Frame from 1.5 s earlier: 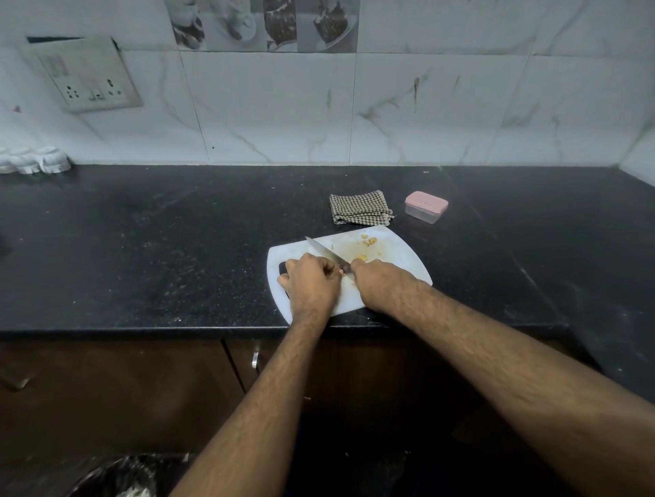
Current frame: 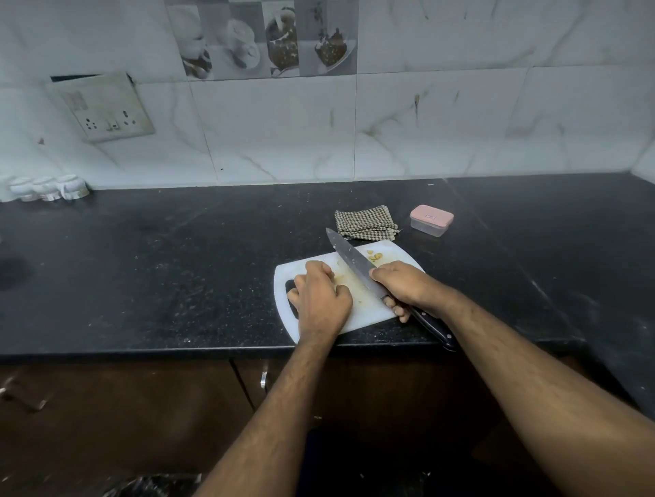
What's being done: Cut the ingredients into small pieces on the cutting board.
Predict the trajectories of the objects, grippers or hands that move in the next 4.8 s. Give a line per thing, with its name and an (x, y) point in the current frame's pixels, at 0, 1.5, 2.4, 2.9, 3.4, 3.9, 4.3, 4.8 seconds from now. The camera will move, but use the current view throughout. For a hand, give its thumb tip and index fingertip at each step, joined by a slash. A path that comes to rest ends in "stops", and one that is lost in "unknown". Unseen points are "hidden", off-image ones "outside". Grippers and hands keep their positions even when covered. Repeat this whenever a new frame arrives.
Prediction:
black-handled kitchen knife: (377, 287) (388, 279) (386, 280) (381, 286) (374, 286) (367, 287) stops
sliced ginger pieces: (337, 278) (339, 279) (367, 275) (349, 286) stops
left hand: (337, 288)/(331, 273) (325, 290)/(336, 272) (371, 278)/(361, 275) (348, 283)/(342, 279) stops
right hand: (373, 273)/(376, 289) (384, 255)/(386, 280) (384, 255)/(383, 282) (375, 277)/(375, 286) (379, 281)/(383, 284) (380, 290)/(376, 283) stops

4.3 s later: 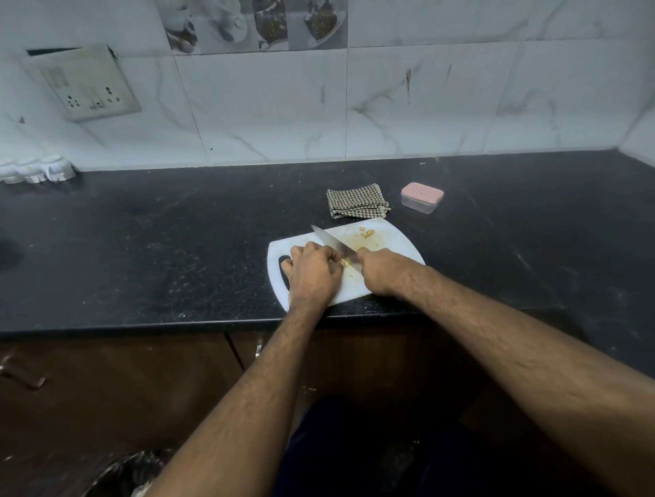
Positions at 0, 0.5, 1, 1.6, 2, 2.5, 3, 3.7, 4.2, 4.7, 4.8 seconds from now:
sliced ginger pieces: (343, 263) (342, 263) (344, 264) (342, 264) (341, 264) (341, 264) (341, 263) (338, 262) stops
left hand: (340, 258)/(338, 258) (339, 258)/(338, 256) (340, 259)/(337, 257) (340, 258)/(337, 259) (340, 259)/(337, 260) (338, 258)/(336, 260) (336, 258)/(334, 258) (331, 253)/(332, 256) (332, 262)/(314, 238) (328, 260)/(311, 233) (324, 260)/(312, 237)
right hand: (370, 269)/(361, 258) (368, 265)/(362, 260) (369, 270)/(361, 259) (368, 267)/(361, 260) (368, 269)/(357, 258) (368, 267)/(363, 260) (368, 269)/(361, 261) (364, 263)/(369, 265) (357, 258)/(364, 271) (353, 255)/(361, 271) (356, 252)/(359, 267)

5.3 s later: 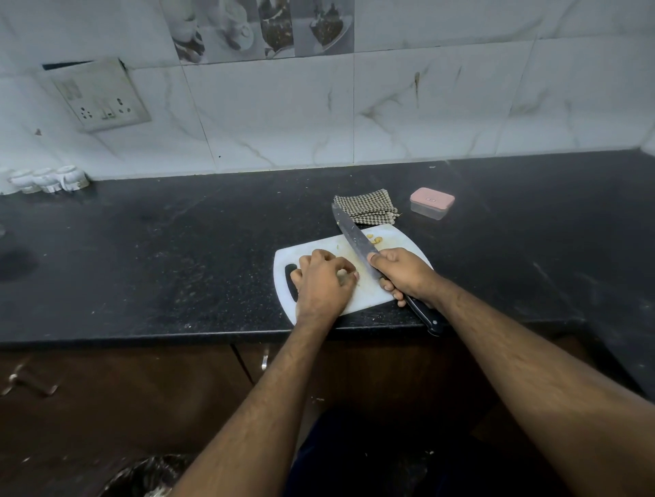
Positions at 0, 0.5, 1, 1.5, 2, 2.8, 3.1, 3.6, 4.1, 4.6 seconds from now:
black-handled kitchen knife: (379, 266) (393, 255) (389, 259) (378, 268) (370, 265) (359, 257) (358, 257) (362, 256) (353, 256) (357, 258)
sliced ginger pieces: (344, 275) (348, 270) (361, 258) (354, 268) stops
left hand: (357, 270)/(352, 267) (345, 264)/(343, 262) (367, 253)/(363, 257) (351, 265)/(348, 259) (350, 264)/(350, 261) (349, 262)/(349, 261) stops
right hand: (369, 254)/(371, 271) (388, 240)/(383, 257) (385, 244)/(382, 262) (373, 255)/(372, 264) (370, 256)/(372, 262) (360, 255)/(367, 258) (359, 256)/(366, 260) (363, 254)/(371, 264) (356, 257)/(362, 262) (361, 255)/(368, 262)

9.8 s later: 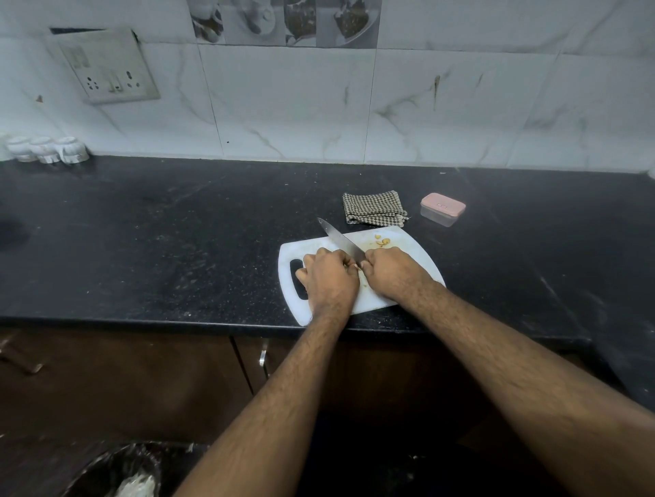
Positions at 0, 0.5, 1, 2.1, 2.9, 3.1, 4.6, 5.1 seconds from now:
black-handled kitchen knife: (361, 256) (358, 256) (364, 256) (370, 265) (399, 267) (396, 267) (378, 254) (419, 265)
sliced ginger pieces: (356, 265) (355, 266) (359, 268) (355, 233) (359, 234) (354, 239) (361, 219) (361, 219)
left hand: (349, 258)/(349, 259) (346, 259)/(348, 256) (348, 263)/(355, 261) (352, 270)/(349, 259) (335, 259)/(339, 258) (324, 253)/(319, 248) (344, 215)/(327, 227) (341, 226)/(350, 233)
right hand: (365, 258)/(370, 266) (363, 258)/(367, 263) (366, 259)/(372, 269) (371, 264)/(379, 276) (404, 257)/(412, 270) (401, 258)/(409, 271) (383, 242)/(402, 261) (418, 251)/(435, 265)

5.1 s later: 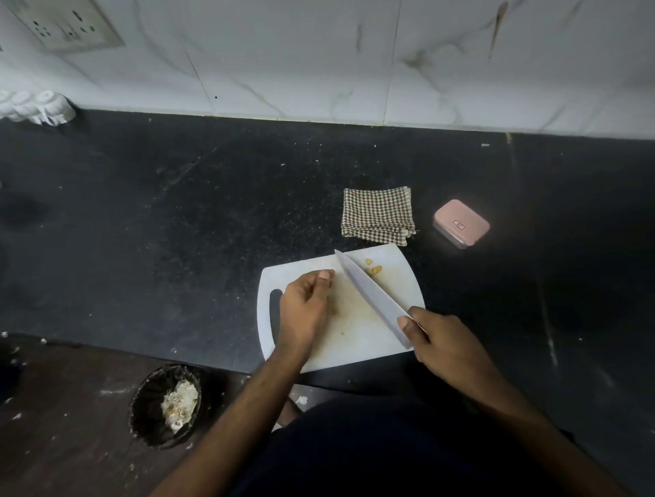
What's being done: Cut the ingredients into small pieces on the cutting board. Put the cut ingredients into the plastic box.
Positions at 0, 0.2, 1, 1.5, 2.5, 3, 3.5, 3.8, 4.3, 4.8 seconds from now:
black-handled kitchen knife: (402, 325) (391, 312) (385, 323) (415, 315) (379, 285) (365, 284) (369, 291) stops
pink plastic lid: (462, 221) (462, 221) (462, 221) (462, 221) (462, 221) (462, 221) (455, 217) (451, 223) (395, 252) (360, 251)
clear plastic box: (452, 237) (452, 237) (452, 237) (452, 237) (452, 237) (452, 237) (442, 235) (440, 239) (386, 275) (338, 276)
left hand: (322, 271)/(333, 275) (332, 275)/(336, 274) (378, 298)/(373, 302) (342, 290)/(349, 282) (339, 274)/(345, 245) (339, 276)/(336, 258) (377, 258)/(373, 239) (398, 255)/(394, 236) (414, 276)/(371, 226) (362, 286)/(326, 248)
right hand: (402, 317)/(418, 334) (393, 318)/(389, 311) (403, 340)/(391, 313) (417, 324)/(416, 311) (395, 306)/(383, 272) (378, 302)/(368, 280) (439, 242)/(456, 210) (454, 242)/(472, 206) (396, 277)/(405, 233) (365, 274)/(367, 238)

